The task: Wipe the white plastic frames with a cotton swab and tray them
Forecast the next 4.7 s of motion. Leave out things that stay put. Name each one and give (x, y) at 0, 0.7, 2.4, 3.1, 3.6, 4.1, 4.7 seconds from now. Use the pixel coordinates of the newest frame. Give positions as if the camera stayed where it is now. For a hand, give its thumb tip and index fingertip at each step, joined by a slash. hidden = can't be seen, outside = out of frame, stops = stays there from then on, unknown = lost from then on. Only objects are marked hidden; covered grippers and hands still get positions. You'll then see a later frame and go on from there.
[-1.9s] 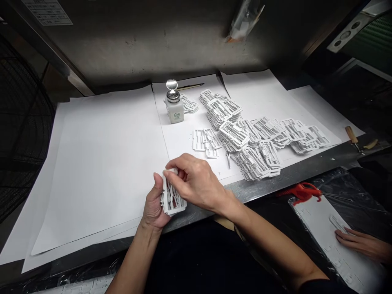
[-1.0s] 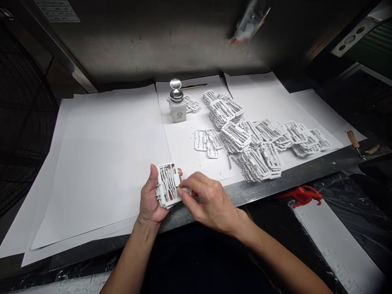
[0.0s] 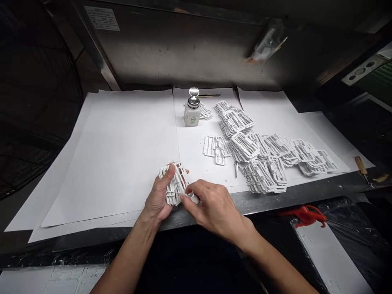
stack of white plastic frames: (174, 184) (164, 203) (15, 293) (19, 293) outside outside outside
white cotton swab: (187, 197) (184, 224) (146, 274) (150, 271) (150, 270) (150, 271) (147, 274)
left hand: (173, 164)/(184, 168) (163, 183)/(173, 177) (10, 265)/(16, 264) (13, 275)/(16, 276) outside unknown
right hand: (185, 198)/(188, 198) (175, 209)/(180, 215) (131, 262)/(142, 245) (135, 259)/(146, 243) (136, 258)/(146, 243) (135, 259)/(146, 243) (133, 261)/(143, 245)

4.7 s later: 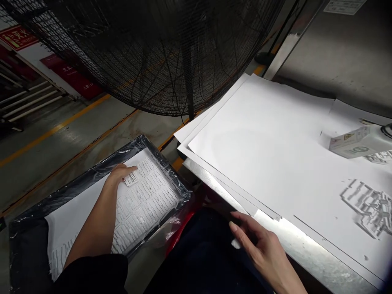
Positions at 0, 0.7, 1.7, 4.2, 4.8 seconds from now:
stack of white plastic frames: (130, 178) (127, 177) (120, 181) hidden hidden
white cotton swab: (236, 243) (237, 244) (235, 244) outside outside
left hand: (133, 166)/(130, 168) (126, 168)/(125, 168) (116, 172)/(116, 173) unknown
right hand: (235, 223)/(231, 216) (235, 223)/(232, 217) (232, 223)/(230, 217) (351, 292)/(325, 264) outside

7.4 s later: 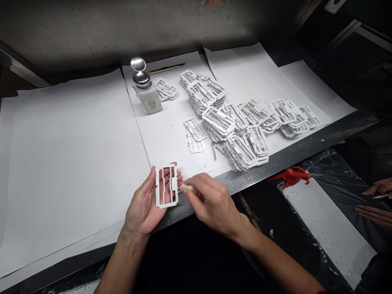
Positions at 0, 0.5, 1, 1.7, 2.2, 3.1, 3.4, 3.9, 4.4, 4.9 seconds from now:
white cotton swab: (187, 188) (188, 196) (183, 206) (189, 171) (181, 177) (178, 202) (206, 189) (212, 187) (201, 166) (203, 202)
white plastic frame: (167, 186) (170, 184) (175, 187) (184, 194) (182, 198) (174, 184) (175, 133) (173, 111) (162, 185) (153, 181)
white plastic frame: (195, 130) (195, 130) (195, 130) (195, 130) (195, 130) (195, 130) (195, 130) (190, 127) (190, 195) (182, 187)
right hand: (183, 192)/(177, 188) (185, 204)/(179, 201) (176, 215)/(173, 204) (197, 174)/(191, 168) (187, 176)/(181, 172) (185, 202)/(180, 201) (207, 191)/(203, 188) (212, 189)/(208, 187) (200, 167)/(195, 162) (204, 201)/(198, 201)

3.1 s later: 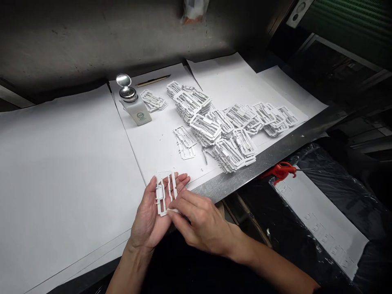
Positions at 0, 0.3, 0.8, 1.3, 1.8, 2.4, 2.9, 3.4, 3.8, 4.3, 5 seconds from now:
white cotton swab: (171, 211) (199, 195) (205, 192) (191, 173) (197, 208) (191, 222) (183, 210) (191, 214) (186, 215) (189, 222) (177, 181)
white plastic frame: (167, 194) (165, 144) (160, 125) (154, 195) (145, 193) (152, 190) (159, 199) (152, 199) (159, 197) (161, 209) (163, 211)
white plastic frame: (185, 136) (185, 136) (181, 135) (185, 203) (176, 195) (178, 203) (175, 197) (169, 195) (172, 197) (171, 205) (171, 207)
left hand: (157, 180)/(175, 176) (177, 146)/(172, 145) (175, 130)/(169, 130) (175, 190)/(167, 183) (168, 187)/(159, 179) (172, 184)/(167, 176) (167, 182)/(177, 175) (156, 183)/(169, 174) (173, 184)/(168, 176) (158, 185)/(173, 183) (159, 188)/(173, 188)
right hand: (179, 211)/(174, 210) (200, 197)/(196, 194) (205, 194)/(201, 193) (191, 174)/(186, 170) (197, 207)/(192, 208) (187, 214)/(189, 218) (186, 213)/(180, 205) (192, 210)/(192, 213) (182, 215)/(182, 217) (185, 221)/(185, 225) (181, 183)/(173, 180)

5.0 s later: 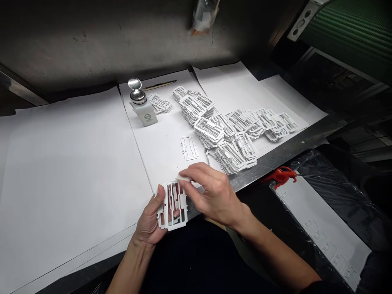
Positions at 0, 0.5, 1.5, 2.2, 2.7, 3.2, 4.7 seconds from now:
white cotton swab: (183, 178) (165, 216) (197, 197) (183, 194) (198, 175) (190, 175) (203, 202)
white plastic frame: (168, 207) (164, 201) (163, 197) (165, 199) (160, 177) (177, 127) (151, 192)
white plastic frame: (175, 204) (171, 195) (169, 193) (170, 197) (163, 175) (179, 126) (155, 190)
white plastic frame: (189, 148) (189, 148) (189, 148) (189, 148) (189, 148) (190, 149) (178, 195)
left hand: (165, 185)/(177, 186) (161, 181)/(176, 182) (156, 177)/(172, 176) (152, 180)/(173, 178) (171, 161)/(174, 156) (190, 139)/(185, 129) (173, 184)/(164, 170)
right hand: (186, 180)/(179, 177) (171, 218)/(165, 218) (199, 200)/(191, 196) (185, 200)/(177, 194) (197, 173)/(196, 166) (191, 170)/(195, 154) (203, 206)/(196, 202)

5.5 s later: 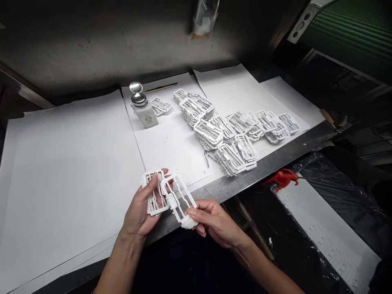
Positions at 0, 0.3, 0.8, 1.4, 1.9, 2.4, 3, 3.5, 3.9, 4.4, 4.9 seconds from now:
white cotton swab: (189, 222) (189, 224) (200, 188) (193, 196) (177, 181) (177, 186) (177, 204) (178, 213) (176, 176) (188, 183) (197, 175)
white plastic frame: (154, 193) (164, 200) (152, 198) (152, 195) (163, 208) (163, 208) (160, 203) (158, 202) (161, 206) stops
white plastic frame: (157, 191) (167, 197) (155, 196) (156, 194) (166, 207) (166, 207) (164, 201) (162, 200) (164, 204) stops
white plastic frame: (179, 198) (177, 202) (176, 195) (176, 195) (181, 204) (177, 205) (172, 195) (170, 194) (174, 199) stops
left hand: (160, 177)/(166, 173) (174, 192)/(175, 178) (174, 189)/(166, 178) (172, 188)/(167, 177) (174, 200)/(178, 193) (167, 192)/(176, 190) (162, 184)/(174, 180) (159, 183)/(171, 179) (164, 188)/(172, 184) (163, 188)/(173, 183) (165, 188)/(177, 182)
right hand: (189, 210)/(187, 222) (188, 212)/(186, 222) (198, 189)/(195, 181) (193, 200)/(187, 193) (179, 185)/(175, 179) (176, 189)/(171, 183) (180, 208)/(172, 202) (187, 215)/(178, 213) (184, 177)/(178, 173) (190, 181)/(185, 181) (194, 174)/(190, 175)

